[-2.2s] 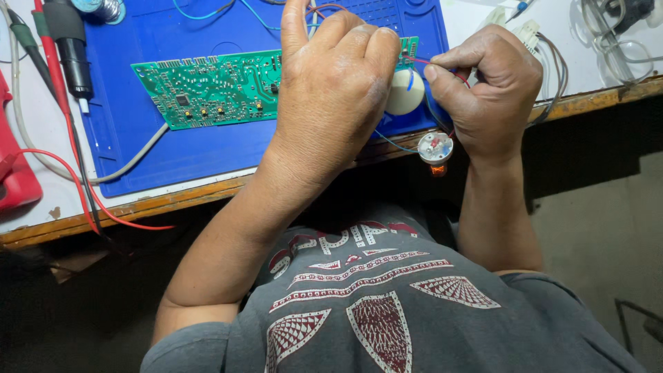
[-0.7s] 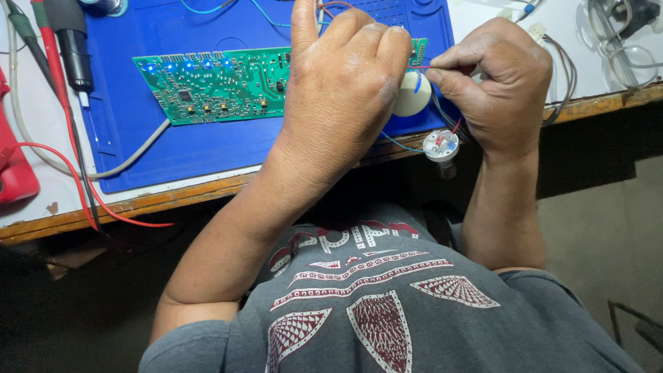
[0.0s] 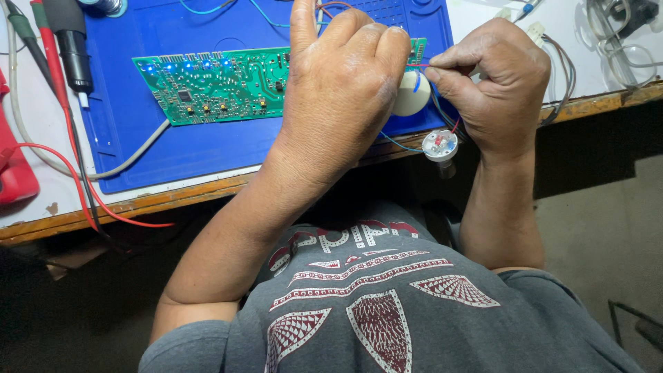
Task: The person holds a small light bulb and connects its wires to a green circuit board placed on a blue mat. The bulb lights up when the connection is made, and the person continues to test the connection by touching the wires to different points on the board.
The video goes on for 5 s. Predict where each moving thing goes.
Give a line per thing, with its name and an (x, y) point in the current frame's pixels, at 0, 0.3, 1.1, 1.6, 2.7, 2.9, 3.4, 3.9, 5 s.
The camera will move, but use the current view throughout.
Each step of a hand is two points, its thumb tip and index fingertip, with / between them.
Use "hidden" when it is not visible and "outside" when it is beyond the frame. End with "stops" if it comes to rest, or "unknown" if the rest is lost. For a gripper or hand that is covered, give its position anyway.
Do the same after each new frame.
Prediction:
left hand: (397, 50)/(387, 65) (397, 49)/(389, 64) (396, 49)/(388, 64) (397, 48)/(388, 65) (396, 46)/(386, 65) (393, 44)/(388, 64) (384, 54)/(387, 65) stops
right hand: (421, 60)/(438, 62) (428, 58)/(446, 58) stops

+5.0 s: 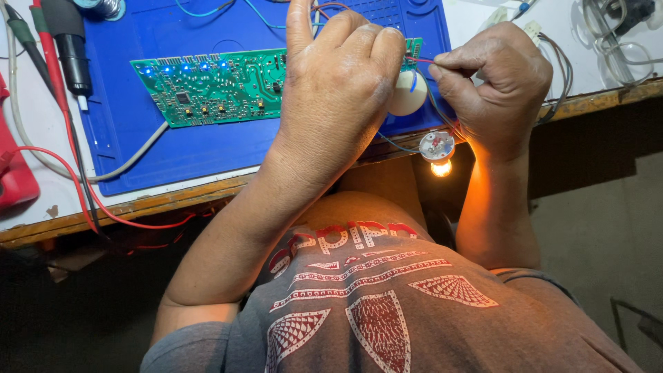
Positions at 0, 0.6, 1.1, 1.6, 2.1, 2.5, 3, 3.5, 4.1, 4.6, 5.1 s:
small light bulb in white socket with red and blue wires: (437, 150) (438, 148) (395, 178) (327, 211) (310, 195) (318, 198) (328, 202) (339, 206) (436, 142) (435, 138) (440, 133)
left hand: (384, 54)/(385, 63) (390, 48)/(389, 61) (346, 168)/(341, 170) (327, 205)/(321, 203) (324, 182)/(320, 179) (317, 182)/(314, 183) (319, 181)/(312, 182) (355, 170)/(350, 161) (355, 100)/(351, 106) (358, 91)/(360, 96) (361, 102)/(361, 108)
right hand: (429, 58)/(443, 62) (453, 51)/(471, 49) (435, 119)/(452, 118) (337, 181)/(348, 175) (380, 120)/(422, 98) (382, 101)/(425, 77) (379, 100)/(426, 78) (349, 202)/(341, 197) (475, 112)/(475, 106) (477, 61)/(476, 56) (455, 48)/(459, 48)

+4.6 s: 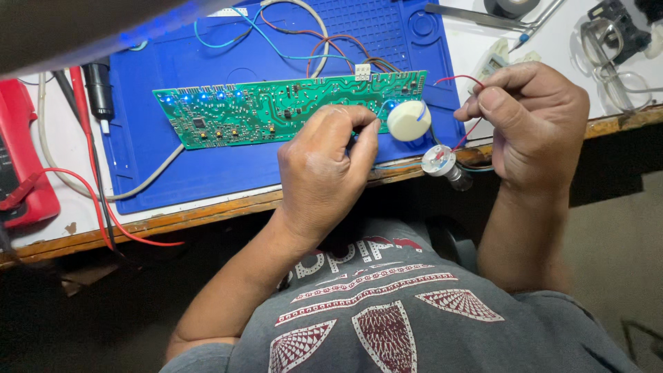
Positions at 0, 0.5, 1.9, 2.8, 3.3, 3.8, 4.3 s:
small light bulb in white socket with red and blue wires: (442, 165) (448, 161) (428, 189) (438, 178) stops
left hand: (369, 121)/(371, 126) (372, 131)/(372, 137) (375, 146)/(367, 152) (379, 128)/(370, 137) (391, 121)/(381, 131) (390, 112)/(381, 119) (389, 109)/(379, 118)
right hand: (483, 92)/(482, 87) (461, 81)/(465, 80) (492, 133)/(518, 84) (440, 96)/(455, 92) (446, 88)/(457, 89) stops

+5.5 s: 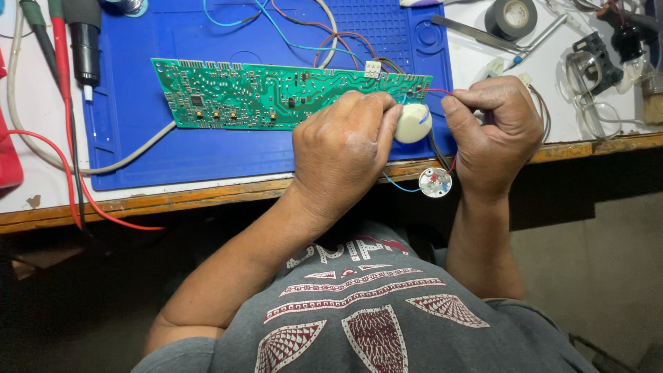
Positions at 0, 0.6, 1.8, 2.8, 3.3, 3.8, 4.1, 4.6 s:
small light bulb in white socket with red and blue wires: (435, 182) (434, 181) (434, 179) (437, 181) (418, 199) (341, 234) (314, 245) hidden
left hand: (396, 104)/(385, 117) (397, 104)/(387, 113) (397, 105)/(386, 114) (399, 104)/(387, 109) (386, 182)/(388, 176) (344, 218)/(352, 209) (319, 220)/(326, 213) (310, 208)/(315, 206)
right hand: (449, 90)/(459, 96) (444, 83)/(456, 93) (446, 82)/(457, 92) (451, 86)/(464, 90) (455, 141)/(465, 145) (346, 211)/(354, 211) (357, 202)/(368, 184) (387, 123)/(436, 113)

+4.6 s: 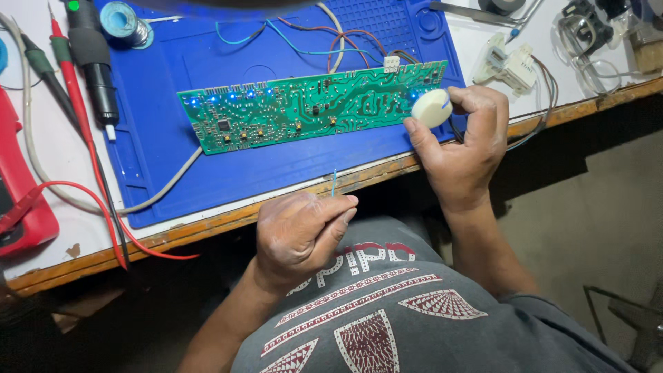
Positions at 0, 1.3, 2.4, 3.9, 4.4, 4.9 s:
right hand: (407, 114)/(454, 97) (404, 119)/(444, 92) (408, 123)/(445, 93) (407, 125)/(449, 92) (412, 142)/(478, 91) (408, 136)/(459, 90)

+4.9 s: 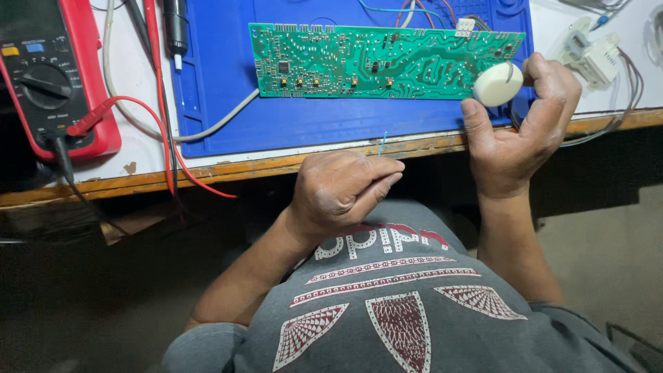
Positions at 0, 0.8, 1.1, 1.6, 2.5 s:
right hand: (468, 103)/(536, 59) (467, 90)/(521, 64) (466, 91)/(521, 62) (469, 89)/(519, 58) (470, 90)/(518, 57)

